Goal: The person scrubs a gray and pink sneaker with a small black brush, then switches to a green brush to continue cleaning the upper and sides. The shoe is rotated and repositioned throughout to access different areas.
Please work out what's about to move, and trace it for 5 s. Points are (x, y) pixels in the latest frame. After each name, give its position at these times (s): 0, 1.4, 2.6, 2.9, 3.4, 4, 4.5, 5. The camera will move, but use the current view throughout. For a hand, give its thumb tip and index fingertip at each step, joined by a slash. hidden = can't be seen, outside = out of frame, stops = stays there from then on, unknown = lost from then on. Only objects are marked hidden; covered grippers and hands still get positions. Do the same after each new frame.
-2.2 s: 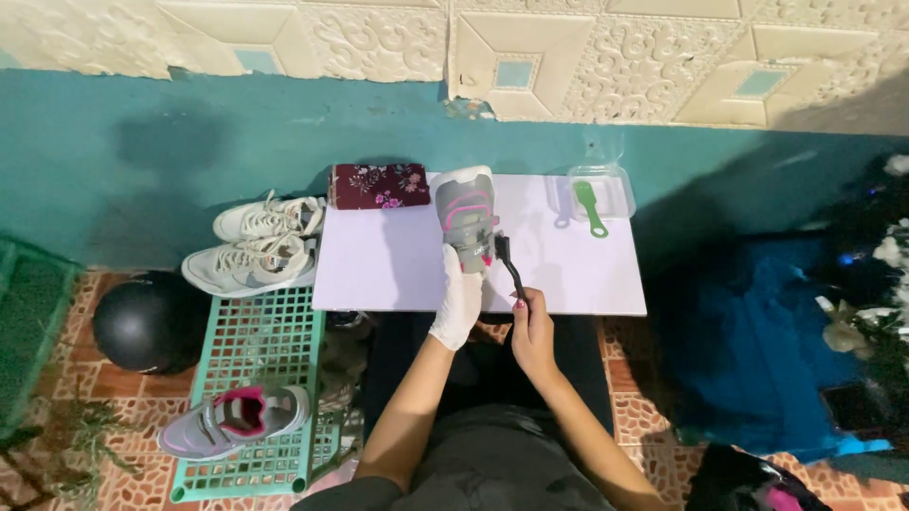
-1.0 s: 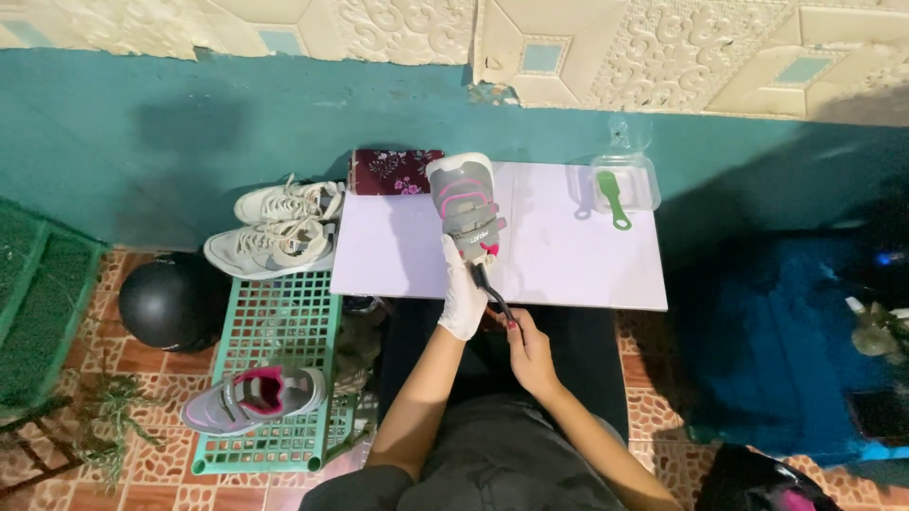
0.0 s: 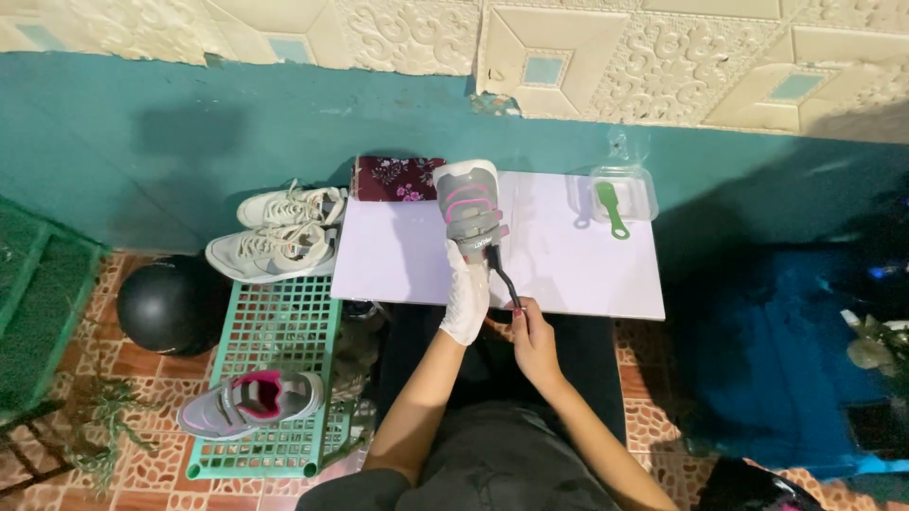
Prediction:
gray and pink sneaker: (470, 214) (505, 236) (523, 232) (519, 235) (503, 231) (494, 226) (494, 225) (485, 226)
small black brush: (504, 278) (533, 259) (495, 302) (521, 278) (510, 280) (540, 269) (525, 270) (530, 273)
left hand: (443, 232)/(481, 216) (526, 267)/(511, 257) (509, 243)/(515, 246) (475, 242)/(490, 248) (499, 225)/(497, 232) (478, 226)/(507, 232) (482, 250)/(498, 248) (473, 240)/(493, 241)
right hand: (521, 312)/(510, 309) (528, 272)/(525, 270) (506, 308)/(500, 290) (526, 298)/(530, 296) (525, 305)/(521, 317) (551, 298)/(542, 315) (537, 297)/(532, 307) (540, 302)/(534, 315)

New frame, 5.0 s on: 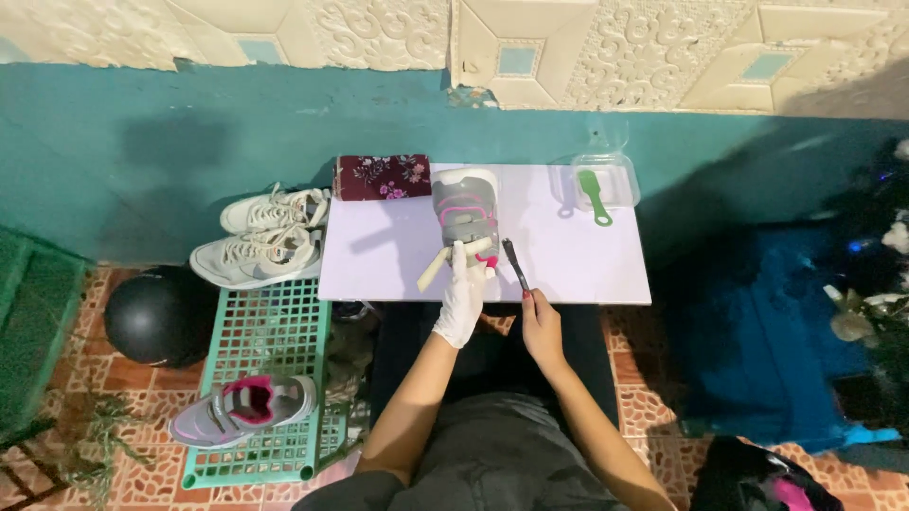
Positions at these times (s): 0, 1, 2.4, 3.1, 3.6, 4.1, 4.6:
small black brush: (516, 265) (526, 259) (509, 262) (501, 268) (542, 241) (527, 226) (531, 223)
left hand: (456, 235)/(476, 235) (486, 254)/(462, 232) (479, 250)/(482, 249) (487, 263)/(476, 242) (482, 270)/(465, 240) (486, 269)/(469, 240) (490, 265)/(472, 238)
right hand: (527, 293)/(522, 307) (528, 291)/(521, 301) (518, 295)/(509, 305) (515, 294)/(508, 306) (513, 261)/(515, 254) (493, 246)/(498, 238) (500, 249)/(502, 248)

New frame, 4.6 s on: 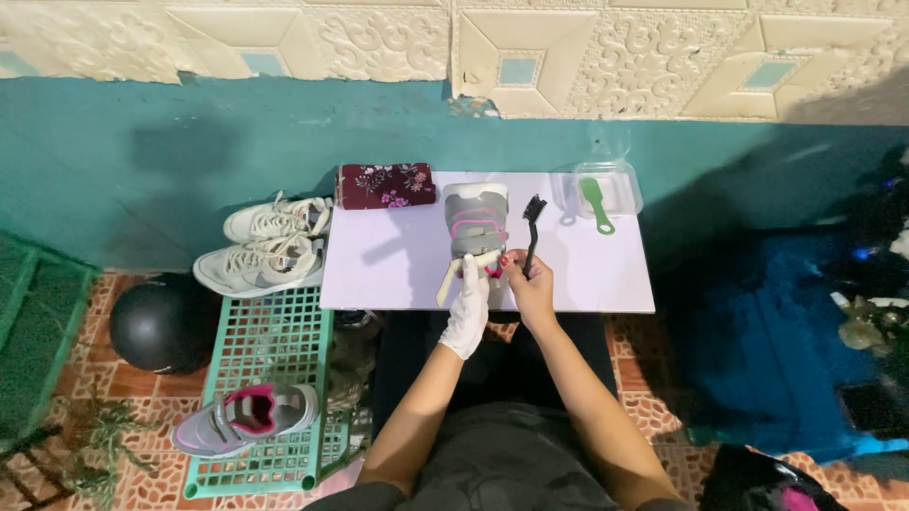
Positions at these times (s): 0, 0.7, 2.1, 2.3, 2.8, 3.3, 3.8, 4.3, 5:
gray and pink sneaker: (477, 229) (475, 229) (469, 226) (470, 225) (472, 226) (478, 225) (492, 226) (503, 226) (477, 220)
small black brush: (533, 233) (561, 243) (581, 272) (543, 292) (520, 262) (510, 266) (508, 270) (472, 301) (489, 282)
left hand: (492, 274)/(474, 247) (465, 242)/(491, 256) (457, 243)/(480, 252) (459, 240)/(480, 247) (459, 240)/(484, 254) (463, 240)/(486, 248) (430, 261)/(496, 242) (449, 254)/(479, 248) (464, 241)/(490, 234)
right hand: (501, 259)/(503, 258) (526, 268)/(529, 269) (535, 298)/(540, 298) (520, 303)/(525, 318) (525, 291)/(513, 314) (520, 291)/(508, 315) (523, 294)/(509, 318) (490, 311)/(490, 344) (505, 305)/(500, 336)

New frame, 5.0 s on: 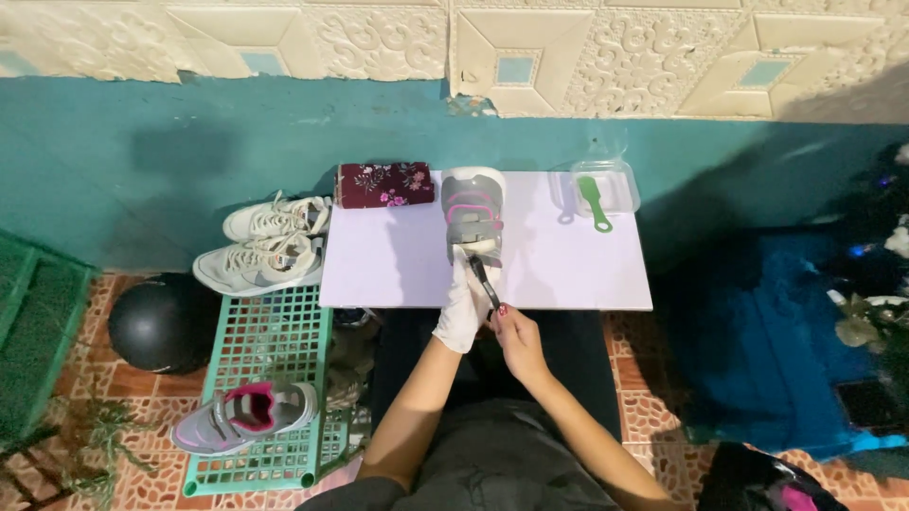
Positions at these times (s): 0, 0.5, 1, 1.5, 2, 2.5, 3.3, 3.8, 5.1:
small black brush: (486, 282) (504, 267) (504, 265) (489, 270) (482, 268) (471, 277) (519, 254) (504, 255) (619, 192)
left hand: (461, 242)/(487, 234) (477, 249)/(484, 249) (467, 240)/(484, 246) (449, 240)/(480, 237) (457, 250)/(486, 243) (475, 238)/(494, 234) (449, 235)/(463, 225) (476, 234)/(486, 240) (457, 235)/(465, 236)
right hand: (502, 306)/(497, 337) (518, 292)/(510, 318) (517, 292)/(506, 320) (505, 295)/(496, 317) (501, 292)/(495, 315) (497, 295)/(491, 319) (527, 282)/(514, 307) (527, 275)/(522, 291) (601, 222)/(600, 202)

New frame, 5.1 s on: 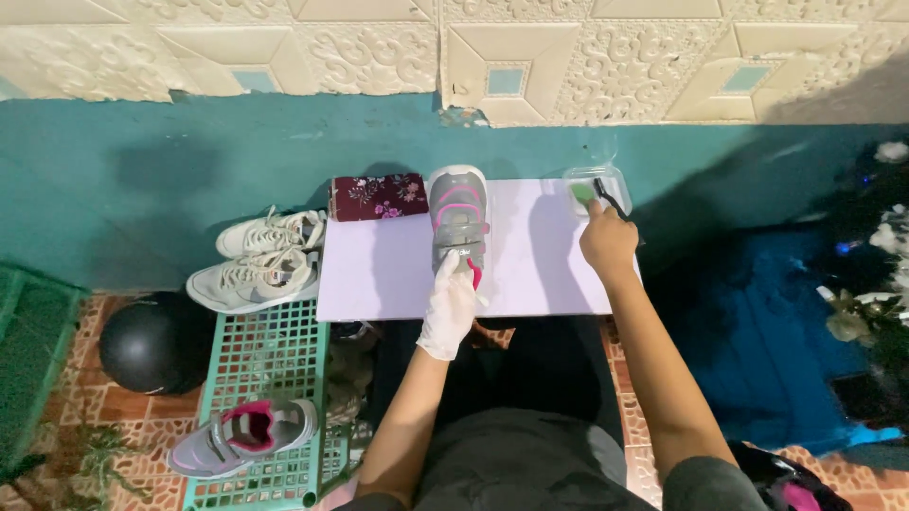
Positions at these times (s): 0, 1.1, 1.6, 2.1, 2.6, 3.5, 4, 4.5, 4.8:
gray and pink sneaker: (459, 224) (455, 305) (455, 303) (473, 243) (475, 240) (476, 239) (474, 246) (498, 261) (504, 265)
green brush: (584, 197) (587, 200) (591, 198) (599, 198) (603, 202) (595, 201) (587, 202) (591, 213) (579, 249)
left hand: (456, 247)/(464, 248) (393, 264)/(426, 258) (397, 269)/(435, 259) (413, 245)/(447, 240) (470, 245)/(467, 264) (469, 249)/(461, 270) (470, 252)/(456, 275) (488, 251)/(494, 263) (519, 257)/(489, 289)
right hand: (595, 229)/(593, 210) (585, 238)/(594, 212) (587, 240)/(596, 210) (589, 243)/(597, 211) (589, 245)/(601, 213) (599, 238)/(609, 200) (592, 248)/(594, 212) (594, 241)/(603, 216) (581, 274)/(583, 260)

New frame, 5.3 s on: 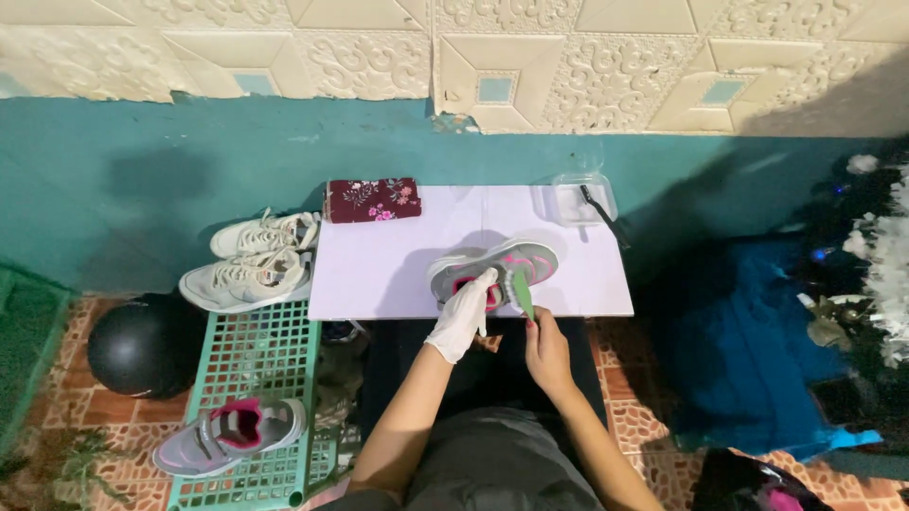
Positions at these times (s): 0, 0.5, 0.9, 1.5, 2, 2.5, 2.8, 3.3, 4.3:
green brush: (523, 295) (525, 286) (534, 277) (521, 273) (510, 288) (524, 289) (510, 296) (497, 317) (551, 281)
left hand: (497, 262)/(491, 299) (493, 264)/(488, 288) (507, 278)/(500, 304) (498, 302)/(500, 286) (519, 318)/(517, 308) (529, 306)/(513, 311) (526, 310)/(509, 312) (521, 312)/(516, 318) (538, 293)/(511, 309)
right hand: (536, 319)/(531, 313) (534, 311)/(532, 303) (542, 304)/(541, 299) (532, 300)/(529, 292) (528, 311)/(528, 298) (536, 320)/(538, 313) (526, 328)/(526, 319) (518, 336)/(518, 325) (560, 309)/(561, 303)

